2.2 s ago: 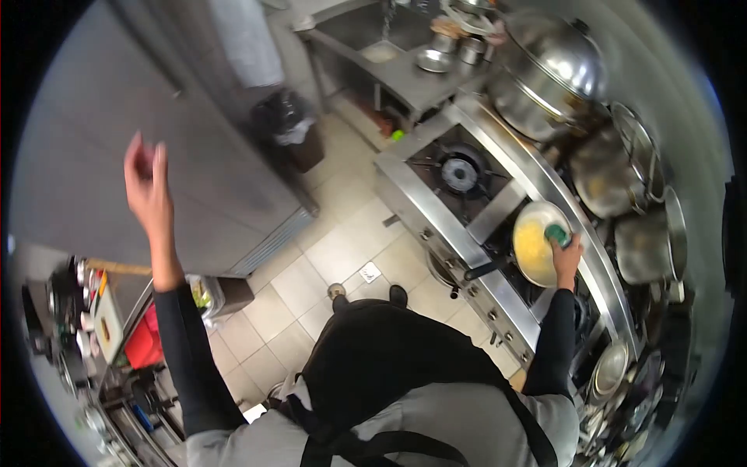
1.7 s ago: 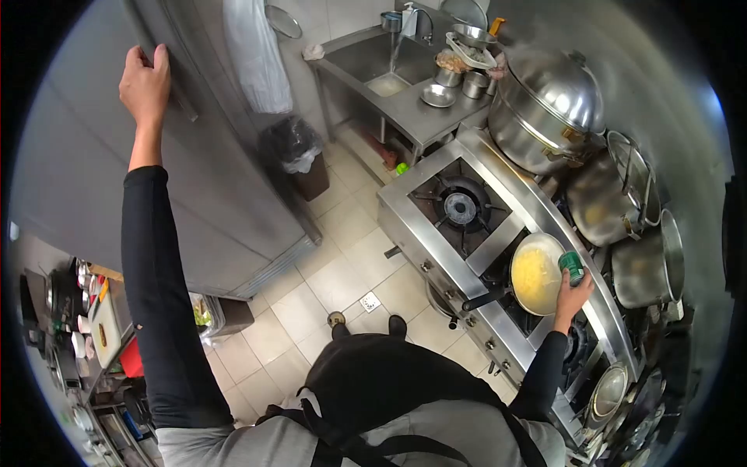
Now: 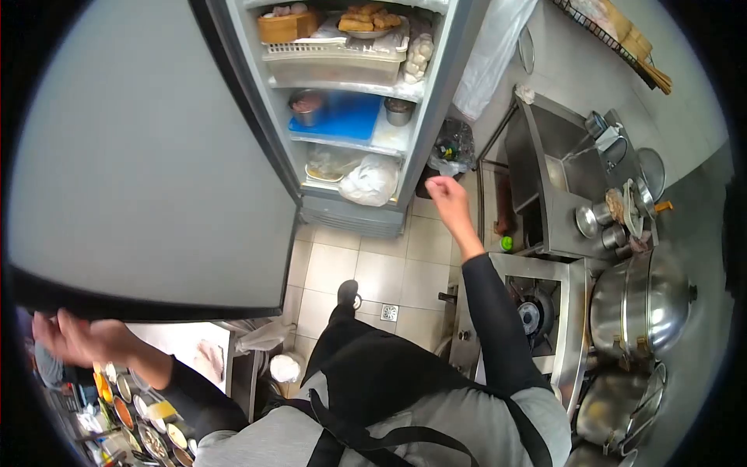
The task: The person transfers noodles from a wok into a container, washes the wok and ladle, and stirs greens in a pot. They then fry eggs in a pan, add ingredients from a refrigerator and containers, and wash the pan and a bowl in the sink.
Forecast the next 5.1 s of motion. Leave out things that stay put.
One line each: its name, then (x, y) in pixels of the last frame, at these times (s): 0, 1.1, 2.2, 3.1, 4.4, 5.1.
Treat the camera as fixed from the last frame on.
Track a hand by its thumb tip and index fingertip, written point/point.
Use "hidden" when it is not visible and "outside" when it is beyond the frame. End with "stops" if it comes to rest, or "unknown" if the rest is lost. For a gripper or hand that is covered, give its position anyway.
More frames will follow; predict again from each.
grey refrigerator door: (146, 181) (171, 196) stops
small steel cup of pale chopped food: (399, 111) (447, 223) (555, 414) (554, 408) (373, 152) (397, 118)
left hand: (71, 313)/(55, 311) (435, 228)/(438, 223) (547, 428)/(557, 411) (551, 416)/(554, 401) (274, 299)/(271, 295) (219, 338)/(219, 333)
right hand: (427, 185)/(431, 183) (439, 240)/(441, 237) (539, 419)/(542, 419) (541, 424)/(545, 422) (376, 162)/(383, 164) (375, 254)/(379, 244)

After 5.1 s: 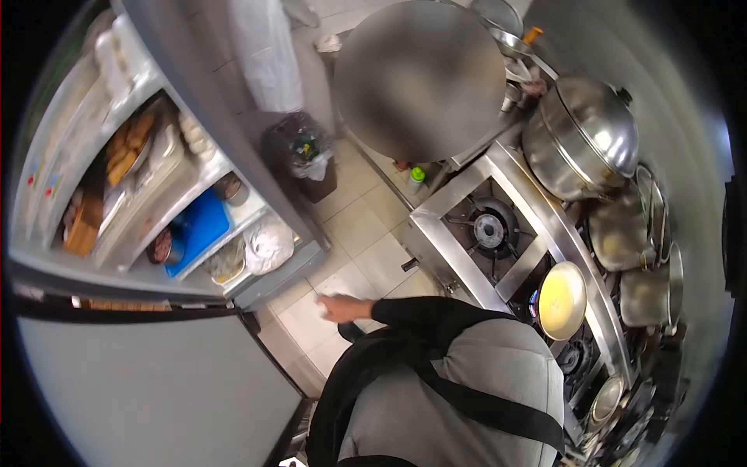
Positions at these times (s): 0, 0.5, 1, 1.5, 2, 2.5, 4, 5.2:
grey refrigerator door: (163, 391) (227, 315) (153, 238) (110, 186) stops
shallow steel bowl: (471, 106) (471, 106) (471, 106) (471, 106) (471, 106) (434, 64) (441, 43) (450, 69)
left hand: (293, 466)/(290, 463) (310, 356)/(307, 340) (317, 246)/(309, 229) (484, 168)/(491, 151) (417, 84)/(414, 82) (442, 24)/(443, 29) (434, 29)/(437, 35) (441, 55)/(442, 53)
right hand: (322, 314)/(318, 301) (404, 300)/(403, 289) (451, 255)/(452, 248) (466, 204)/(467, 200) (481, 149)/(483, 153) (441, 70)/(449, 75) (445, 51)/(447, 55) (455, 76)/(464, 73)

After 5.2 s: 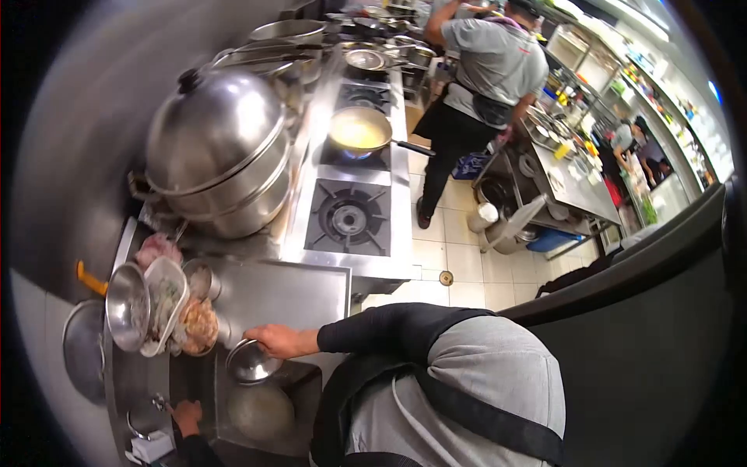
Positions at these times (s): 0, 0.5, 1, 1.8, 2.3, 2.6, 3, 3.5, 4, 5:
shallow steel bowl: (253, 361) (269, 372) (282, 370) (266, 384) (271, 386) (275, 362) (284, 335) (457, 235) (521, 251) (599, 272)
left hand: (196, 403)/(190, 405) (260, 387)/(243, 382) (292, 369)/(282, 373) (259, 393)/(254, 394) (236, 408)/(246, 390) (244, 420)/(231, 421) (248, 365)/(251, 360) (368, 243)/(370, 250) (499, 179)/(499, 172) (571, 189)/(576, 190)
right hand: (262, 346)/(246, 340) (295, 322)/(281, 308) (389, 245)/(388, 247) (286, 369)/(264, 356) (274, 363)/(260, 362) (271, 350)/(257, 346) (287, 303)/(285, 304) (466, 239)/(464, 239) (525, 263)/(526, 265) (595, 280)/(593, 281)

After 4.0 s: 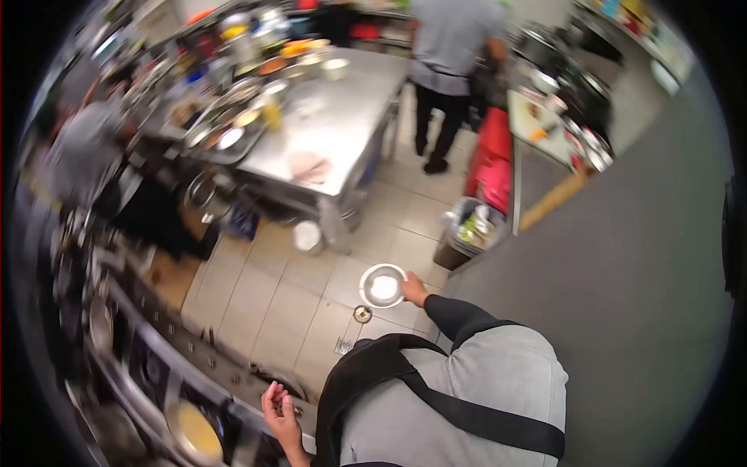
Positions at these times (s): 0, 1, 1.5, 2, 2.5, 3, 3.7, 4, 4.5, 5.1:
shallow steel bowl: (383, 286) (476, 180) (562, 114) hidden hidden hidden hidden hidden hidden hidden
left hand: (288, 398)/(276, 385) (333, 146)/(337, 136) (351, 130)/(353, 125) (359, 127)/(351, 121) (356, 200)/(346, 196) (382, 334)/(378, 335) (166, 407)/(160, 413) outside unknown
right hand: (401, 284)/(403, 279) (483, 194)/(481, 195) (563, 121)/(559, 120) (560, 111)/(557, 114) (368, 114)/(357, 109) (302, 145)/(297, 142) (205, 238)/(196, 240) (206, 267)/(201, 264) (191, 299)/(189, 296) (112, 328)/(114, 329)

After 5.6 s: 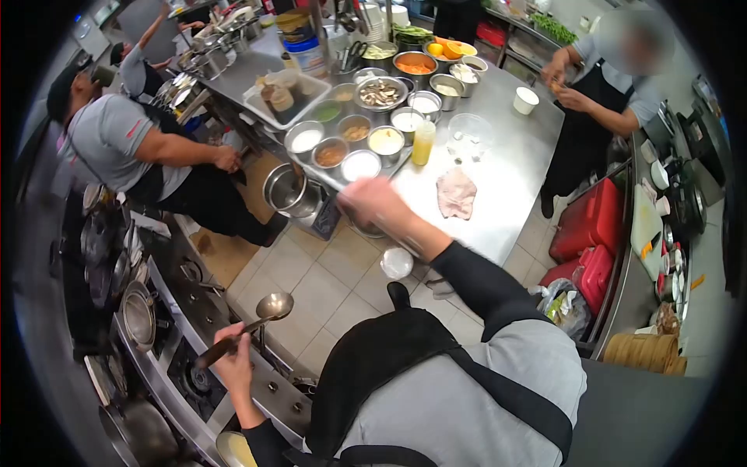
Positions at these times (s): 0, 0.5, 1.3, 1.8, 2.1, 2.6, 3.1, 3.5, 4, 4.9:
long steel ladle with wooden handle: (247, 328) (285, 272) (286, 243) (272, 251) (271, 249) (265, 250) (267, 242) (266, 244) (287, 228) (291, 216)
squeeze bottle of yellow oil: (423, 142) (445, 141) (504, 172) stops
small metal spoon: hidden hidden (412, 102) (387, 132) (376, 155) (380, 155) (364, 160) (369, 159) (402, 130) (405, 143)
left hand: (245, 337)/(239, 332) (230, 288)/(238, 292) (221, 285)/(230, 283) (222, 300)/(232, 294) (223, 297)/(232, 290) (220, 296)/(228, 290) (231, 284)/(238, 279) (229, 289)/(237, 285) (233, 278)/(244, 275) (236, 269)/(245, 267)
right hand: (348, 198)/(352, 203) (436, 147)/(450, 135) (414, 107)/(421, 107) (403, 116)/(397, 126) (381, 147)/(378, 154) (391, 147)/(386, 151) (383, 148)/(377, 154) (383, 149)/(379, 152) (412, 124)/(407, 132) (416, 138)/(410, 142)

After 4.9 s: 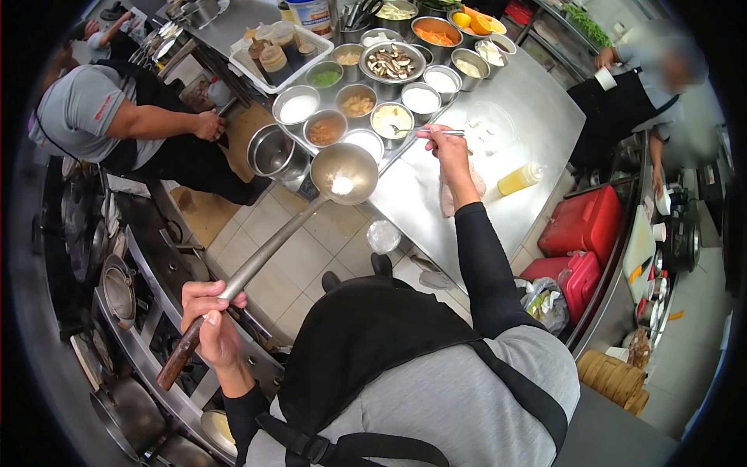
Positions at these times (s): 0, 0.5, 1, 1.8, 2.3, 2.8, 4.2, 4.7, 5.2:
long steel ladle with wooden handle: (275, 241) (275, 226) (282, 215) (286, 212) (304, 197) (306, 203) (207, 385) (239, 428) (251, 453)
small metal spoon: (417, 131) (418, 126) (420, 121) (416, 129) (447, 103) (439, 101) hidden hidden hidden
left hand: (214, 315)/(224, 304) (210, 296)/(221, 286) (221, 273)/(232, 261) (222, 278)/(232, 268) (241, 258)/(252, 247) (243, 262)/(255, 251) (254, 398)/(246, 404) (335, 453)/(328, 455) (279, 442)/(279, 430)
right hand: (432, 127)/(423, 130) (438, 123)/(430, 124) (437, 116)/(428, 118) (432, 126)/(425, 126) (460, 102)/(451, 104) (449, 99)/(442, 100) (228, 378)/(228, 384) (258, 425)/(252, 418) (254, 450)/(255, 448)

